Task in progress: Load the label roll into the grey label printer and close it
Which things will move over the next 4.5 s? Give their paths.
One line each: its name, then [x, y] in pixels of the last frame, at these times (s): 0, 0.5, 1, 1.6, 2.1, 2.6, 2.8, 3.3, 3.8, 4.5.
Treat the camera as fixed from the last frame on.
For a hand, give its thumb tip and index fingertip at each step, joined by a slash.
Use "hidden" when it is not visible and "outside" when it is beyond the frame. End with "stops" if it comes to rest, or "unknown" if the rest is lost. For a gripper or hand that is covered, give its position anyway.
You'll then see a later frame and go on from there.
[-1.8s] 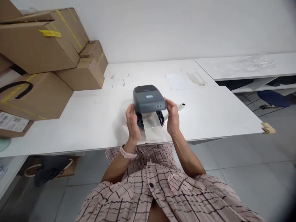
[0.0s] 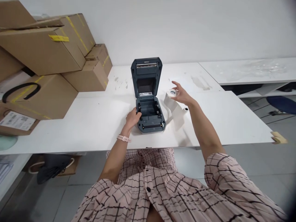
small white label roll with dark core: [185, 110] [185, 110] [176, 105] [148, 112] stops
left hand: [139, 113]/[140, 110] [139, 113]/[140, 110] [140, 113]/[141, 109] [140, 113]/[139, 106] [140, 113]/[139, 105] [143, 112]/[139, 105] [143, 112]/[139, 104] [143, 111]/[139, 105] [144, 111]/[139, 105] [153, 133]/[136, 119]
right hand: [169, 99]/[172, 82] [187, 101]/[186, 91] [175, 113]/[165, 105] [147, 115]/[141, 110] [149, 122]/[143, 118] [156, 134]/[147, 126] [155, 134]/[146, 127] [154, 134]/[147, 128] [156, 134]/[148, 129] [160, 51]/[156, 50]

